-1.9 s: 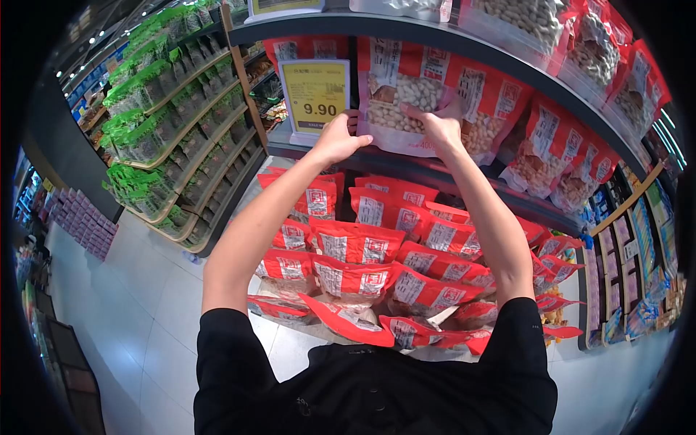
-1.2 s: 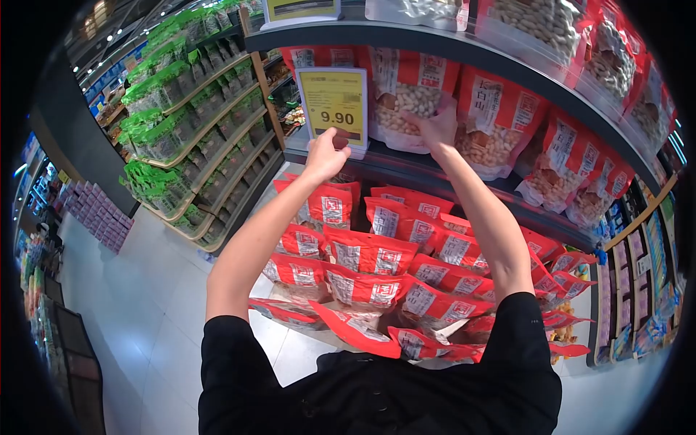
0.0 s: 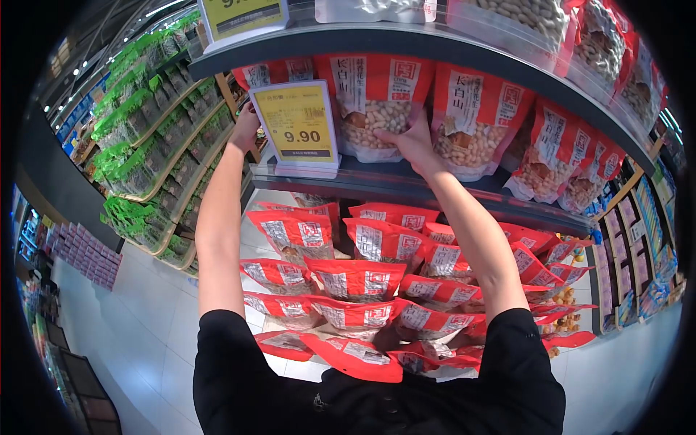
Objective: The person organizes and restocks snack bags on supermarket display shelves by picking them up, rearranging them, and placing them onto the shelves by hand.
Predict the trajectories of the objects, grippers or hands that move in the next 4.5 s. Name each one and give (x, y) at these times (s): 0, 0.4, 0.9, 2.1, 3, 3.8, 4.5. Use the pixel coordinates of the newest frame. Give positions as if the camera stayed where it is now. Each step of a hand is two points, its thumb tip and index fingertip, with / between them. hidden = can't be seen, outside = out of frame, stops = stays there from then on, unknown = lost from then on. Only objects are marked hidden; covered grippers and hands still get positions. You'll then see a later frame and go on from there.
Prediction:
red peanut bag: (376, 108) (375, 106) (373, 106) (371, 142) stops
red sunflower seed bag: (272, 79) (270, 82) (241, 106) (134, 230) (306, 279) (433, 240) (441, 252)
left hand: (264, 106)/(265, 98) (267, 113)/(268, 98) (229, 119)/(222, 108) (116, 264)/(113, 249) (285, 299)/(269, 256) (277, 349)/(266, 340) (280, 353)/(276, 347)
right hand: (376, 132)/(405, 101) (375, 133)/(404, 103) (377, 133)/(407, 104) (361, 181)/(381, 149) (340, 281)/(337, 247) (457, 292)/(463, 251) (469, 300)/(475, 260)

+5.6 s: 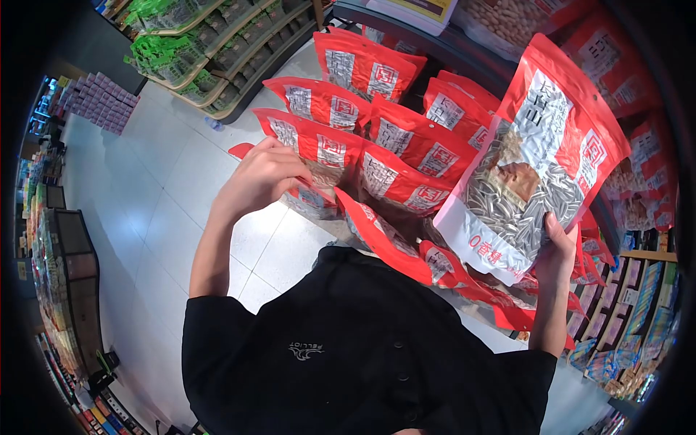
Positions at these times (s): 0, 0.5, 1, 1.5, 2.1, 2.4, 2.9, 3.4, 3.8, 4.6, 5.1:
red sunflower seed bag: (530, 163) (527, 166) (531, 164) (536, 165) (545, 176) (544, 178) (566, 208) (593, 241) (598, 305) (493, 354) (458, 293)
red peanut bag: (444, 266) (444, 266) (444, 266) (444, 266) (444, 266) (444, 266) (444, 266) (444, 266) (466, 280) (501, 265) (539, 209)
left hand: (298, 186)/(307, 178) (302, 170)/(308, 168) (281, 205)/(296, 196) (275, 194)/(287, 190) (274, 180)/(293, 174) (275, 179)/(293, 174) (278, 205)/(299, 184) (391, 268)/(420, 240) (463, 280)/(468, 277) (521, 267)/(528, 261) (571, 206)/(576, 186)
right hand: (551, 216)/(552, 190) (546, 207)/(542, 182) (546, 207)/(543, 185) (550, 211)/(550, 186) (557, 222)/(558, 199) (555, 224)/(557, 201) (572, 246)/(577, 225) (588, 278)/(599, 256) (578, 342)/(597, 319) (483, 350)/(488, 337) (448, 306)/(456, 295)

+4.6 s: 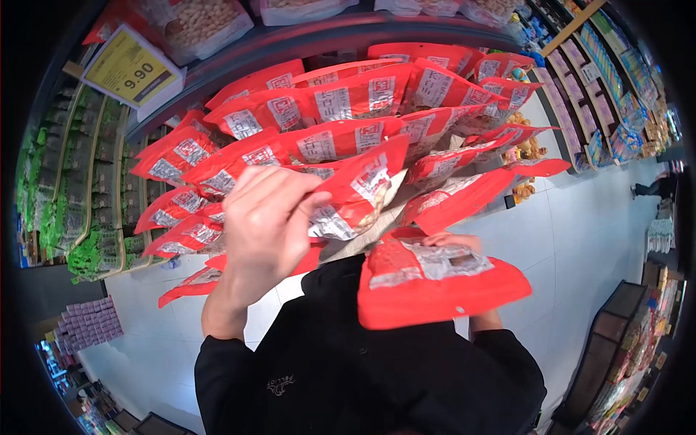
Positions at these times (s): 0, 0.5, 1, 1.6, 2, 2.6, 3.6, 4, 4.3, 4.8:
red sunflower seed bag: (433, 274) (383, 236) (364, 241) (357, 229) stops
red peanut bag: (346, 196) (286, 131) (227, 148) (128, 149) (61, 178) (52, 175) (40, 199) (53, 156) (57, 133) (75, 102)
left hand: (319, 196)/(311, 187) (200, 144)/(183, 132) (150, 156)/(137, 146) (106, 134)/(98, 121) (79, 138)/(67, 129) unknown
right hand: (448, 266)/(441, 249) (398, 248)/(399, 233) (373, 249)/(375, 230) (369, 244)/(376, 213) (403, 280)/(405, 271) (159, 188)/(148, 98) (132, 125)/(135, 109) (192, 91)/(192, 84) (224, 75)/(221, 70) (242, 79)/(236, 72)

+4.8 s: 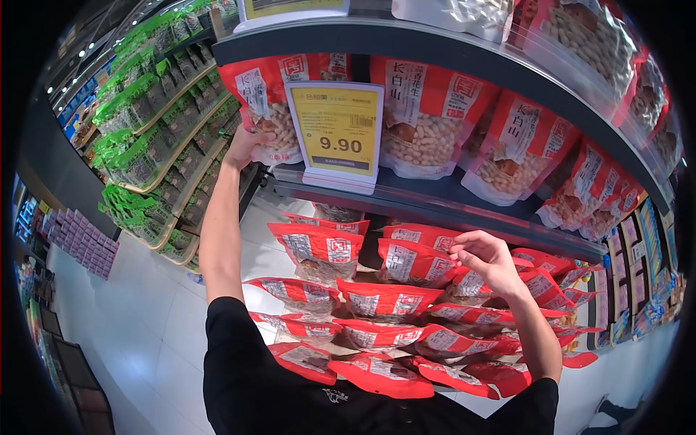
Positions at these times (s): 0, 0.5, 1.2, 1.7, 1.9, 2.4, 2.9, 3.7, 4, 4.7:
red peanut bag: (270, 107) (308, 80) (304, 76) (310, 65) stops
red sunflower seed bag: (579, 360) (579, 360) (579, 360) (579, 360) (579, 360) (579, 360) (579, 360) (579, 360) (563, 366) (573, 369)
left hand: (274, 138)/(275, 117) (308, 130)/(312, 114) (295, 139)/(297, 121) (225, 267)/(221, 251) (295, 373)/(313, 337) (329, 396)/(318, 391) outside (539, 423)/(528, 424) (516, 430)/outside (547, 403)/(545, 399)
right hand: (461, 253)/(456, 241) (469, 260)/(464, 250) (495, 291)/(489, 283) (543, 370)/(543, 363) (538, 377)/(541, 370) (536, 387)/(539, 380) (568, 380)/(570, 377) (577, 374)/(589, 362) (556, 373)/(570, 350) (566, 378)/(572, 359)

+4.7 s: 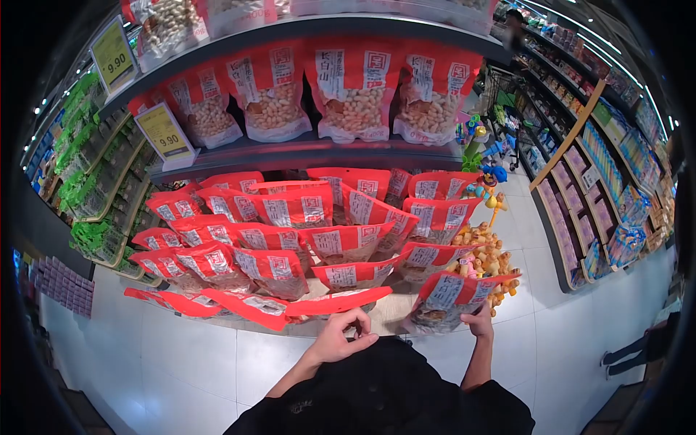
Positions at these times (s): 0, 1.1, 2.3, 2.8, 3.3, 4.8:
red sunflower seed bag: (451, 301) (305, 217) (305, 216) (316, 215) (310, 221) outside
red peanut bag: hidden outside (491, 245) (445, 296) (437, 298) (431, 296)
left hand: (374, 339)/(366, 332) (317, 295)/(291, 256) (309, 282)/(293, 252) (313, 287)/(301, 257) stops
right hand: (460, 318)/(465, 293) outside (511, 275)/(517, 241) (441, 316)/(449, 295) (430, 314)/(437, 291) outside

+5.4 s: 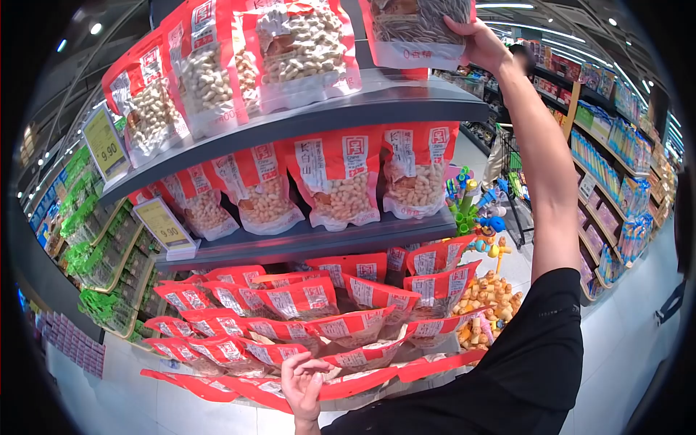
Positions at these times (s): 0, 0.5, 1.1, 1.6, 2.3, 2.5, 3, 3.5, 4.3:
red sunflower seed bag: (419, 22) (421, 36) (418, 38) (419, 38) (394, 39) stops
red peanut bag: (304, 46) (304, 46) (304, 46) (304, 46) (307, 66) (307, 64) (307, 61) (306, 62) (306, 42)
left hand: (320, 375)/(305, 353) (318, 375)/(305, 356) (321, 377)/(312, 361) (320, 379)/(314, 364) (316, 388)/(312, 375) (312, 388)/(308, 375) unknown
right hand: (449, 21)/(437, 17) (453, 40)/(440, 34) (447, 52)/(437, 42) (471, 35)/(464, 31) (287, 55)/(297, 9) (281, 39)/(286, 33) (286, 37)/(307, 31) (278, 28)/outside outside

